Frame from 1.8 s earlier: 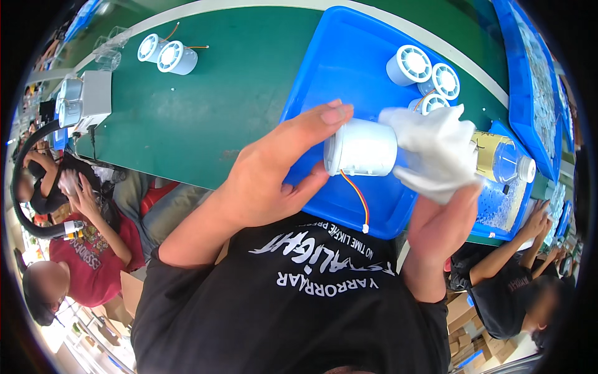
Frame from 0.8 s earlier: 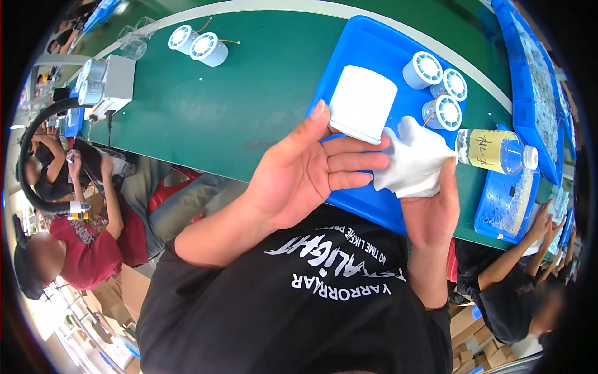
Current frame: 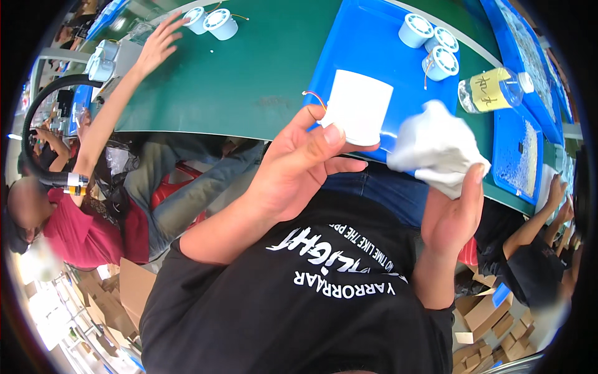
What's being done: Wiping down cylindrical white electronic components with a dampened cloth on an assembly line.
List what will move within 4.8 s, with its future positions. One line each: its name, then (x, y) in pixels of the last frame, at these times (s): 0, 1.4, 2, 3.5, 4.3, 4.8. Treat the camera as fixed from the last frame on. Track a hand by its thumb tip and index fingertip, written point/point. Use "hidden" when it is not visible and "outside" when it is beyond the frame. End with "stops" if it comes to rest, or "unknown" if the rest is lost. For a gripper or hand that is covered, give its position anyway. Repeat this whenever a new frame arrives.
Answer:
white wiping cloth: (437, 150) (383, 91) (378, 89) (418, 144) (447, 158) (461, 161)
white cylindrical wired component: (358, 108) (161, 58) (153, 52) stops
white cylindrical wired component: (416, 31) (416, 31) (416, 31) (388, 54) (413, 169) (426, 153)
left hand: (328, 118)/(348, 101) (182, 53)/(165, 44) (253, 18)/(230, 12) (398, 71)/(394, 45) (409, 202)/(416, 139) (421, 187)/(411, 121)
right hand: (479, 169)/(449, 133) (388, 71)/(385, 88) (392, 66)/(378, 83) (444, 130)/(415, 120) (439, 156)/(426, 140) (493, 147)/(464, 125)

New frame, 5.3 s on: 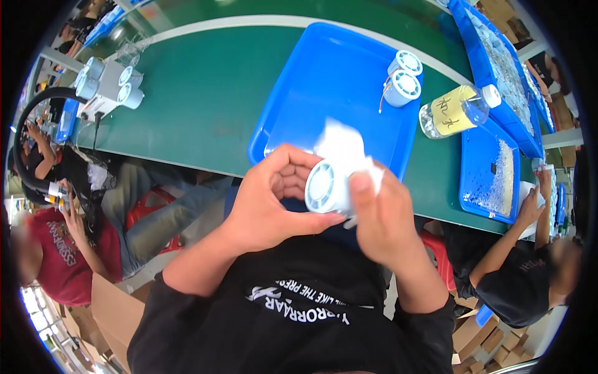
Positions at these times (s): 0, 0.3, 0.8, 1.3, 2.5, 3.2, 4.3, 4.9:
white wiping cloth: (348, 154) (343, 166) (316, 153) (353, 164) (385, 158) (378, 184) (372, 182) (393, 180)
white cylindrical wired component: (332, 187) (322, 193) (314, 182) (328, 172) (332, 176) (337, 172) (340, 170) (339, 179)
left hand: (337, 220)/(324, 165) (322, 228)/(314, 164) (325, 216)/(319, 149) (337, 200)/(327, 149) (320, 206)/(319, 146) (324, 212)/(320, 146) (316, 199)/(311, 142) (300, 203)/(320, 164)
right hand: (343, 202)/(349, 171) (346, 174)/(330, 171) (324, 196)/(336, 165) (333, 194)/(349, 160) (418, 151)/(377, 141) (357, 206)/(360, 187) (369, 192)/(357, 177) (437, 165)/(385, 142)

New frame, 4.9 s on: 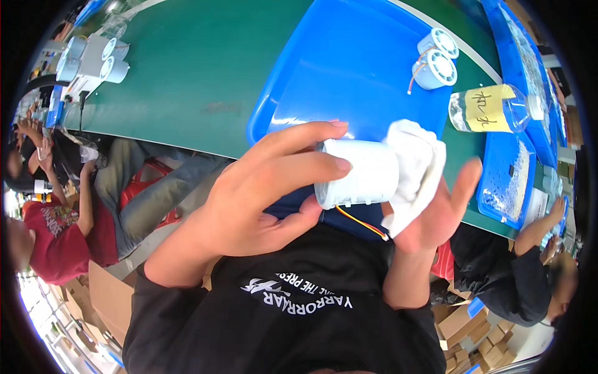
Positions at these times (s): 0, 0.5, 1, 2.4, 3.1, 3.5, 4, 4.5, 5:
white wiping cloth: (415, 173) (355, 146) (416, 186) (419, 175) (391, 148) (350, 171) (338, 195) (409, 147) (395, 201)
white cylindrical wired component: (357, 173) (329, 176) (132, 62) (120, 68) stops
white cylindrical wired component: (435, 69) (435, 69) (435, 69) (353, 173) (356, 187) (344, 211) (353, 210) (361, 209) (351, 189)
left hand: (305, 196)/(335, 156) (298, 201)/(293, 112) (136, 64)/(120, 55) (349, 203)/(342, 135) (337, 216)/(347, 142) (345, 243)/(347, 162) (350, 237)/(339, 139) (330, 230)/(351, 199) (318, 208)/(323, 178)
right hand: (465, 162)/(411, 127) (371, 188)/(367, 148) (458, 185)/(433, 153) (363, 205)/(389, 165) (402, 162)/(365, 157) (346, 207)/(356, 179) (332, 242)/(351, 182) (427, 139)/(410, 138) (392, 217)/(377, 179)

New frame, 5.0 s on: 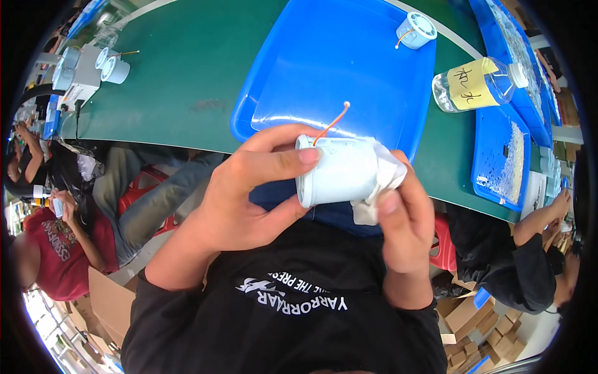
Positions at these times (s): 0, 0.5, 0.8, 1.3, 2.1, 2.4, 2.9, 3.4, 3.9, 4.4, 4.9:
white wiping cloth: (383, 180) (375, 185) (380, 192) (379, 182) (407, 187) (394, 179) (374, 163) (406, 140) (344, 169) (405, 174) (374, 202)
white cylindrical wired component: (338, 171) (329, 169) (340, 178) (340, 175) (362, 170) (359, 159) (335, 151) (323, 149) (305, 148) (133, 72) (130, 76)
left hand: (307, 194)/(306, 155) (317, 207)/(298, 126) (315, 201)/(329, 161) (306, 207)/(331, 141) (325, 219)/(332, 126) (322, 192)/(349, 127) (305, 173)/(326, 119) (300, 188)/(300, 118) (290, 161)/(287, 136) (136, 82)/(125, 64) (322, 12)/outside
right hand: (381, 194)/(363, 159) (399, 181)/(364, 145) (369, 202)/(365, 165) (387, 184)/(362, 161) (381, 202)/(384, 174) (407, 176)/(382, 152) (384, 133)/(359, 132) (426, 180)/(403, 115) (338, 211)/(349, 147) (440, 151)/(410, 131) (405, 183)/(372, 180)

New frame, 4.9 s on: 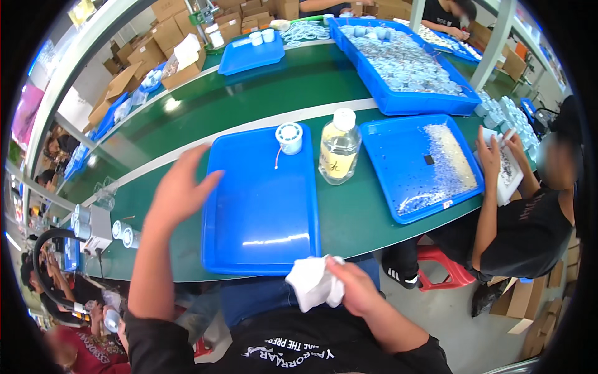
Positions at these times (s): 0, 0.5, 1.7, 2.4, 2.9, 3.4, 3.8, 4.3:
white wiping cloth: (315, 282) (314, 300) (260, 246) (258, 240) (241, 249) (293, 238) (272, 251) (262, 232)
white cylindrical wired component: (290, 138) (277, 174) (260, 272) (262, 262) (255, 279) (266, 273) (261, 271) (252, 268)
left hand: (217, 176)/(207, 145) (276, 191)/(281, 156) (270, 297)/(241, 252) (267, 287)/(244, 248) (264, 300)/(242, 261) (252, 292)/(245, 269) (261, 296)/(237, 251) (253, 294)/(224, 251)
right hand: (330, 257)/(310, 267) (329, 276)/(308, 293) (258, 258)/(264, 256) (256, 252)/(262, 241) (243, 264)/(247, 256) (293, 230)/(291, 228) (266, 262)/(267, 243) (262, 249)/(270, 229)

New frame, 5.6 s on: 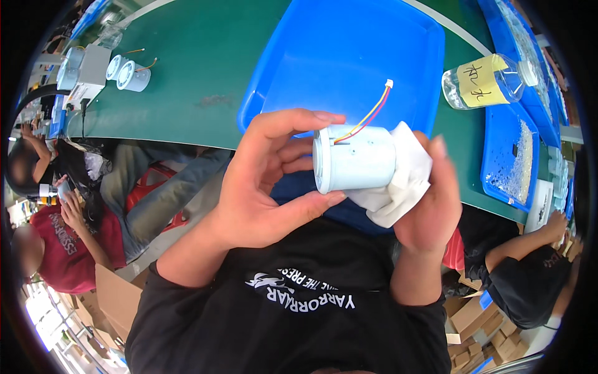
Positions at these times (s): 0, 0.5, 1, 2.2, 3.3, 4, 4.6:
white wiping cloth: (402, 178) (381, 185) (398, 176) (377, 185) (387, 182) (393, 193) (400, 178)
white cylindrical wired component: (355, 159) (350, 169) (361, 156) (346, 162) (351, 164) (356, 174) (335, 152)
left hand: (334, 199)/(324, 116) (326, 201)/(323, 131) (340, 193)/(334, 112) (322, 166)/(318, 156) (324, 198)/(321, 123) (330, 215)/(327, 127) (315, 191)/(311, 114)
right hand: (449, 138)/(389, 134) (386, 183)/(368, 164) (387, 188)/(381, 166) (397, 174)/(369, 160) (375, 188)/(374, 173) (375, 203)/(378, 181) (461, 156)/(407, 128)

